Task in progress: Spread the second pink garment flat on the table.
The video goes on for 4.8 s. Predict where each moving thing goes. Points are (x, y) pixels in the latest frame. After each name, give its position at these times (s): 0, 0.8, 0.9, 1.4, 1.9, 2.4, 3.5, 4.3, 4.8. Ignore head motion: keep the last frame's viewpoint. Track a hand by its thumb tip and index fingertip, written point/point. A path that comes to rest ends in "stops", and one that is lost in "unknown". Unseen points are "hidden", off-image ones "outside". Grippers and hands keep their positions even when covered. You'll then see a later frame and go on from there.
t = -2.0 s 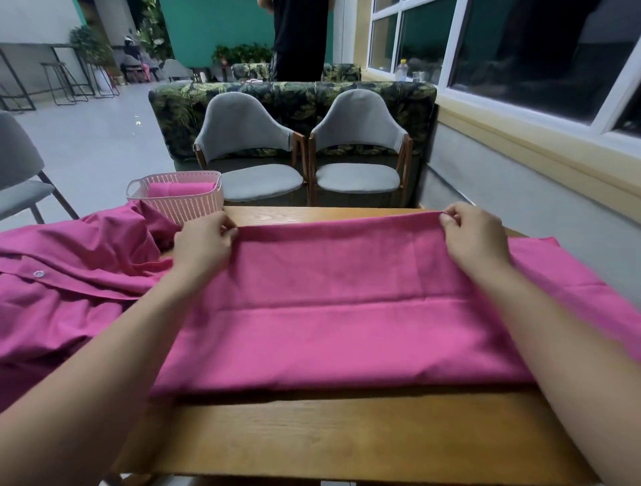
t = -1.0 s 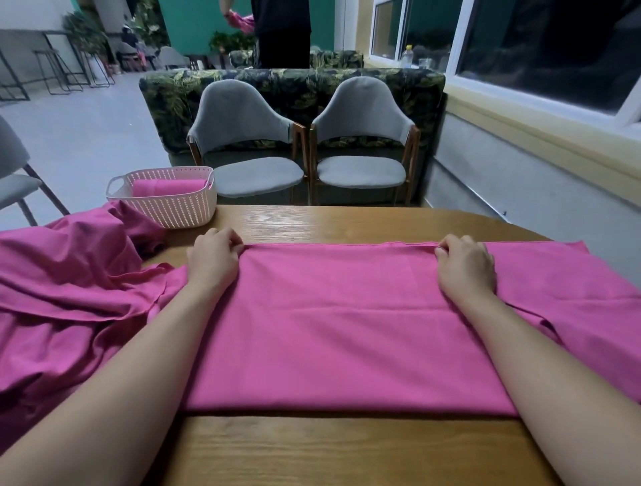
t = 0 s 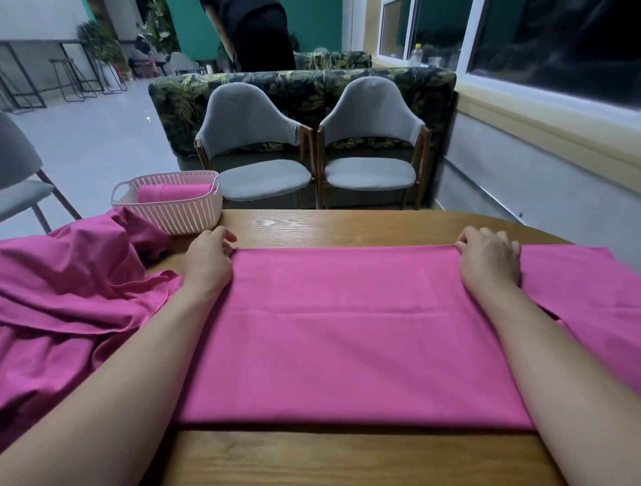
flat-folded pink garment: (406, 326) (412, 321) (412, 322) (411, 324) (412, 322) (400, 325) (401, 325) (394, 317) (392, 319)
left hand: (220, 253)/(233, 245) (239, 247)/(245, 243) (271, 244)/(273, 243) (413, 244)/(409, 243) (410, 241)/(404, 243) (407, 242)/(401, 241) stops
right hand: (464, 243)/(463, 250) (459, 243)/(460, 250) (459, 244)/(460, 249) (460, 242)/(461, 247) (457, 237)/(458, 242) (492, 271)/(499, 254) outside (638, 257)/(640, 260) (609, 236)/(609, 238)

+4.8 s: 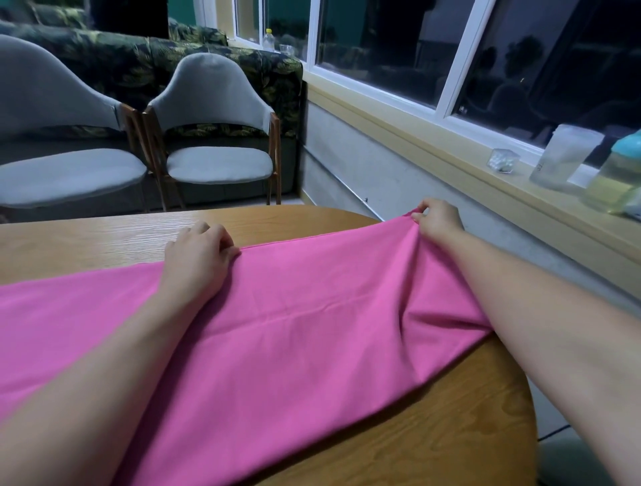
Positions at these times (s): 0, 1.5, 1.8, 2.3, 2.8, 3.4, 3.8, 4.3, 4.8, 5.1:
right hand: (416, 216)/(416, 218) (477, 295)/(489, 301) (487, 284)/(492, 295) (492, 287)/(499, 299) (496, 306)/(501, 301) (464, 269)/(472, 285) (458, 264)/(470, 271) (401, 246)/(406, 237) (249, 293)/(252, 261) (335, 259)/(338, 234)

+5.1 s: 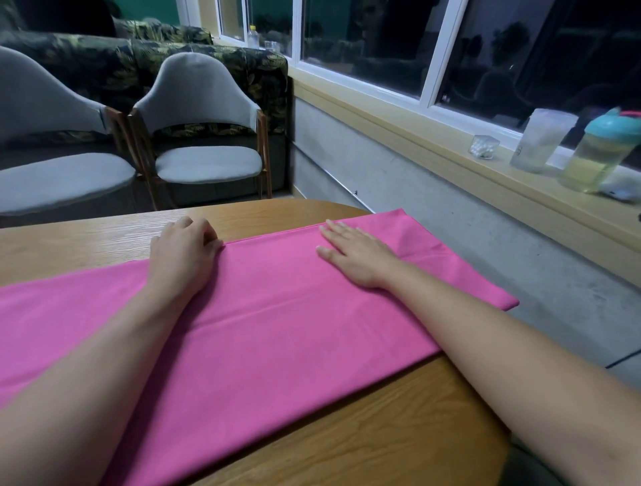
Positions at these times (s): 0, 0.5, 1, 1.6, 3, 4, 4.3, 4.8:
flat-folded pink garment: (220, 325) (219, 326) (222, 328) (219, 331) (235, 328) stops
left hand: (219, 243)/(210, 245) (218, 243)/(210, 244) (218, 243)/(209, 244) (217, 244)/(209, 245) (236, 269)/(224, 244) (264, 353)/(255, 304) (149, 391)/(151, 328) (123, 394)/(120, 334)
right hand: (320, 248)/(323, 225) (394, 222)/(399, 217) (296, 309)/(297, 273) (423, 266)/(432, 245) (295, 253)/(293, 236) (294, 253)/(292, 237) (290, 256)/(291, 240) (162, 300)/(169, 270)

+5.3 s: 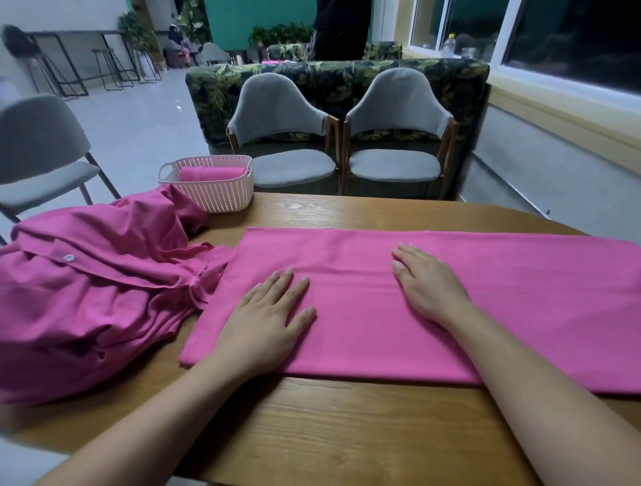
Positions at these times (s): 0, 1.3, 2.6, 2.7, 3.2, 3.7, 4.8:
flat-folded pink garment: (446, 298) (446, 298) (446, 298) (442, 297) (454, 320) (452, 340) (425, 301)
left hand: (312, 307)/(304, 272) (325, 251)/(316, 232) (372, 385)/(385, 368) (357, 380)/(372, 363) (318, 406)/(323, 392) (304, 403)/(301, 388) (325, 269)/(320, 262)
right hand: (397, 262)/(396, 249) (402, 264)/(397, 249) (466, 392)/(467, 364) (496, 391)/(489, 373) (542, 415)/(541, 414) (603, 461)/(585, 445) (497, 274)/(502, 274)

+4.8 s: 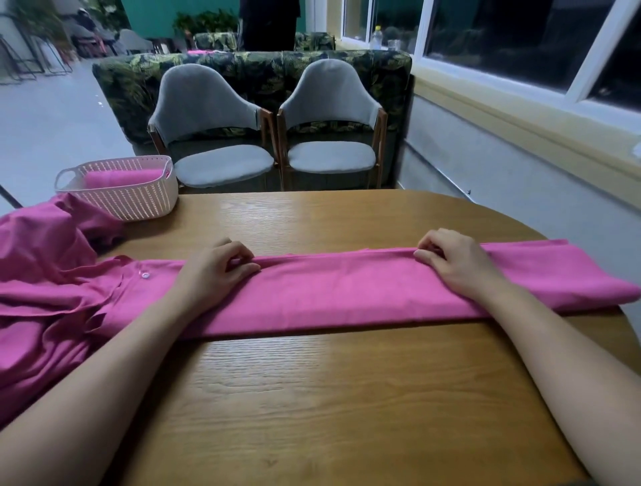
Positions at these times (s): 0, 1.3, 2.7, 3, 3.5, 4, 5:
flat-folded pink garment: (361, 288) (360, 285) (346, 287) stops
left hand: (256, 269)/(251, 263) (263, 261)/(261, 251) (411, 282)/(416, 261) stops
right hand: (418, 255)/(422, 255) (409, 252)/(412, 243) (552, 250)/(557, 247) (555, 242)/(563, 246) (559, 238)/(564, 231) (560, 230)/(581, 221) (582, 252)/(595, 260)

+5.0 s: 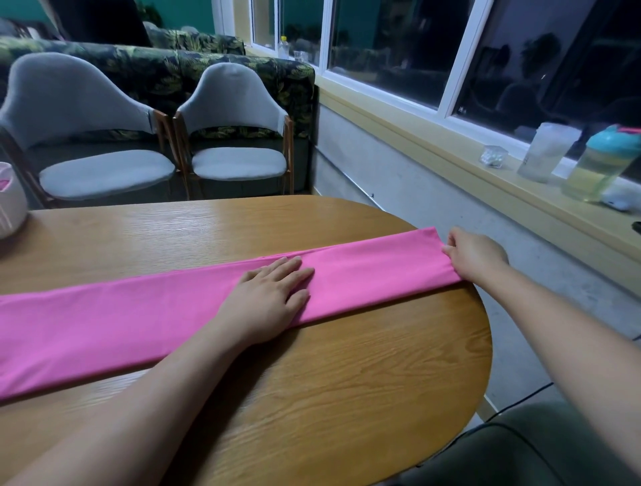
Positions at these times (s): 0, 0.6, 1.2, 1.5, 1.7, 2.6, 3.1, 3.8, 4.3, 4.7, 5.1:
flat-folded pink garment: (238, 299) (237, 301) (237, 301) (237, 301) (237, 301) (240, 300) (250, 297) (262, 290) (246, 293) (225, 294) (234, 293)
left hand: (307, 287)/(312, 260) (307, 288)/(311, 260) (307, 287)/(311, 259) (308, 286)/(310, 259) (294, 285)/(296, 253) (106, 321)/(98, 282) (112, 313)/(100, 278) (101, 307)/(95, 275) (18, 319)/(16, 297) (26, 305)/(20, 297) (43, 301)/(42, 295)
right hand: (448, 243)/(457, 249) (313, 285)/(313, 256) (408, 252)/(422, 235) (320, 266)/(324, 244) (281, 277)/(283, 250) (278, 284)/(285, 255) (163, 296)/(166, 264) (132, 303)/(140, 272) (93, 295)/(96, 292) outside/(61, 305) (64, 291)/(74, 308)

